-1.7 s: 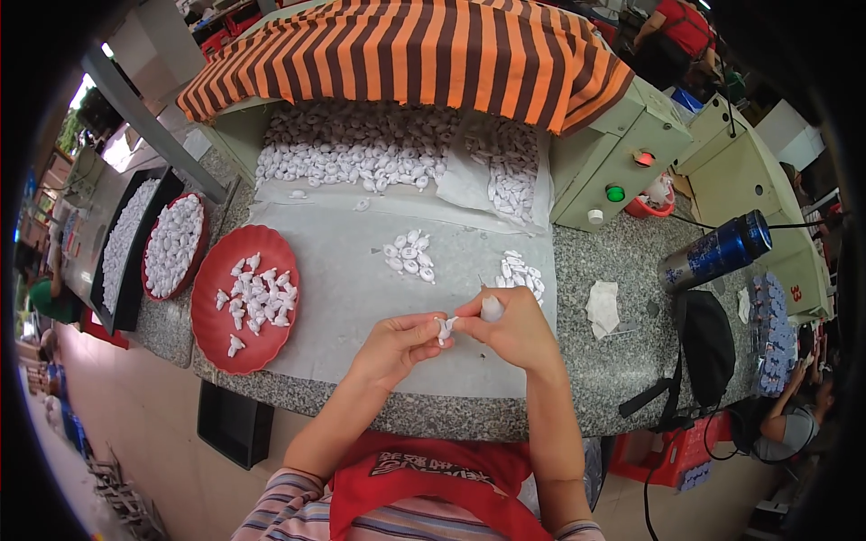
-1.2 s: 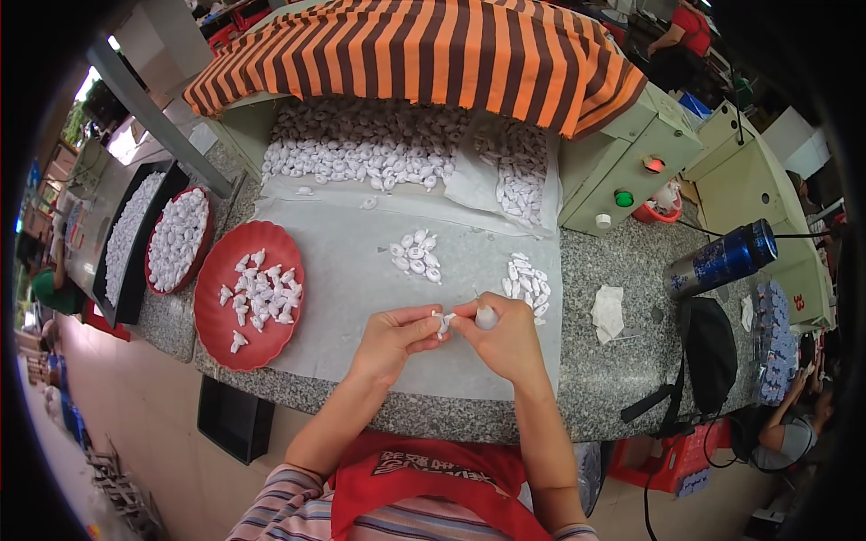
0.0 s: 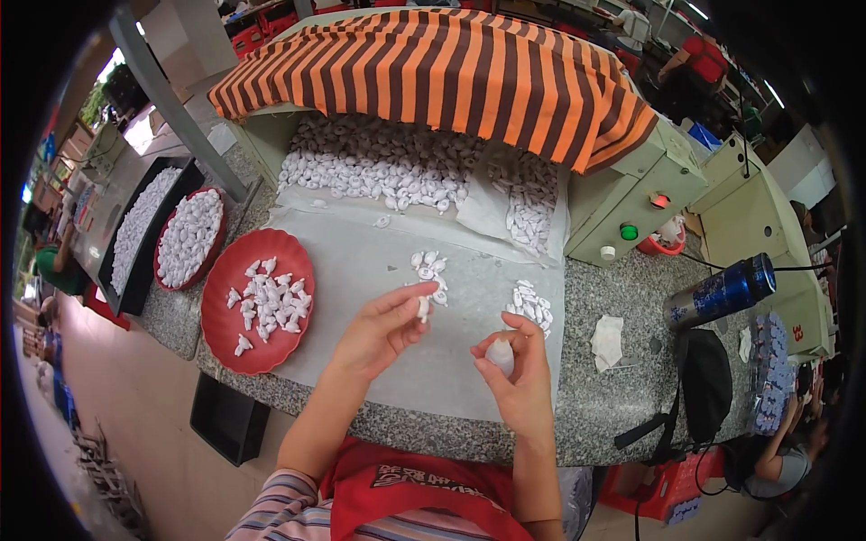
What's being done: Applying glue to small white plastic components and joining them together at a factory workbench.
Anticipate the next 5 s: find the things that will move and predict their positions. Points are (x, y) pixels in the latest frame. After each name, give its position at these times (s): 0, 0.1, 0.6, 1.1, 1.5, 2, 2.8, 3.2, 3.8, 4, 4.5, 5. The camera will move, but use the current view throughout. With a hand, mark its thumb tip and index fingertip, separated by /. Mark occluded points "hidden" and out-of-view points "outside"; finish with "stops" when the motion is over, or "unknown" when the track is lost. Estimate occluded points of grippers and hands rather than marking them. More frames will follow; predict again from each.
small glue bottle: (499, 357) (511, 351) (510, 414) (503, 416) (503, 419) (504, 420) (504, 421) (502, 426) (555, 358) (533, 317) (538, 349) (510, 418)
rounded white plastic part: (424, 307) (439, 323) (457, 344) (454, 348) (451, 348) (448, 348) (449, 349) (448, 350) (442, 342) (448, 352) (445, 353) (449, 381)
slim white plastic part: hidden hidden hidden hidden hidden hidden hidden hidden hidden hidden (492, 338) (464, 387)
left hand: (410, 306)/(421, 281) (427, 324)/(441, 299) (452, 359)/(458, 325) (448, 364)/(450, 333) (447, 364)/(449, 333) (445, 363)/(445, 334) (445, 364)/(449, 337) (444, 364)/(445, 337) (434, 355)/(437, 331) (443, 365)/(447, 338) (439, 366)/(441, 336) (442, 387)/(450, 358)
right hand: (483, 357)/(502, 323) (498, 362)/(520, 328) (495, 411)/(508, 386) (484, 408)/(499, 385) (487, 412)/(497, 389) (490, 412)/(500, 391) (490, 411)/(500, 390) (486, 418)/(496, 397) (550, 362)/(544, 353) (523, 321)/(527, 312) (496, 347)/(501, 336) (465, 398)/(480, 387)

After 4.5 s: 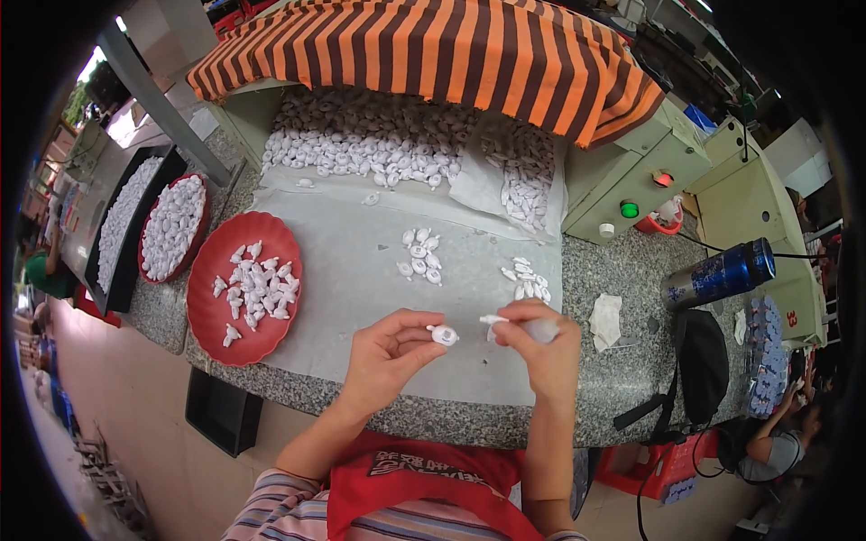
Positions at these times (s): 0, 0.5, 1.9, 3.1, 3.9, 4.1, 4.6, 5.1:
small glue bottle: (540, 330) (515, 404) (425, 321) (502, 346) (533, 395) (523, 405) (502, 413) (499, 421)
rounded white plastic part: (444, 335) (449, 366) (374, 327) hidden hidden hidden hidden hidden
slim white plastic part: (492, 319) (466, 372) (383, 331) hidden hidden hidden hidden hidden
rounded white plastic part: (405, 269) (405, 269) (405, 269) (398, 312) (440, 340) (443, 336) (441, 340) (438, 344)
left hand: (438, 350)/(440, 318) (443, 372)/(450, 343) (370, 330)/(374, 319) (417, 315)/(418, 291) (442, 353)/(451, 317) (440, 351)/(449, 318) (435, 354)/(436, 322) (430, 360)/(434, 327)
right hand: (496, 328)/(502, 317) (467, 384)/(483, 372) (385, 332)/(390, 330) (479, 348)/(500, 312) (521, 395)/(536, 364) (509, 405)/(524, 371) (484, 401)/(501, 378) (486, 413)/(495, 389)

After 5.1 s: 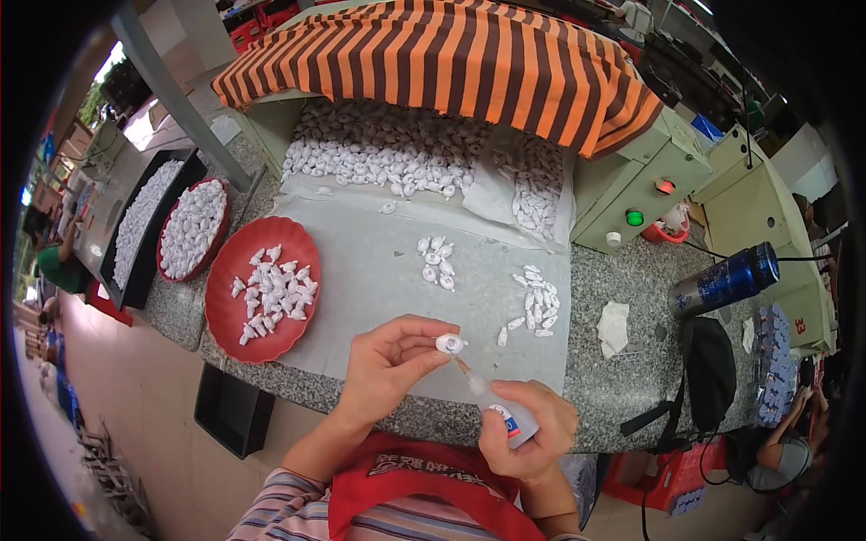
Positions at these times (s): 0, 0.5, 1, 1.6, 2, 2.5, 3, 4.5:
small glue bottle: (506, 417) (509, 416) (503, 414) (538, 298) (544, 329) (517, 379) (517, 377) (495, 337)
rounded white plastic part: (449, 344) (446, 344) (445, 346) (451, 341) (454, 341) (456, 355) (459, 359) (466, 357)
slim white plastic part: hidden hidden hidden hidden (503, 321) (473, 361) (473, 362) hidden
left hand: (441, 358)/(446, 327) (440, 359)/(442, 329) (439, 358)/(440, 330) (447, 353)/(448, 330) (450, 354)/(451, 330) (450, 365)/(456, 342) (455, 369)/(460, 349) (451, 333)/(472, 338)
right hand: (493, 409)/(502, 385) (497, 409)/(506, 387) (491, 409)/(497, 386) (535, 304)/(547, 293) (510, 327)/(512, 317) (472, 372)/(483, 359) (472, 371)/(481, 362) (463, 340)/(465, 341)

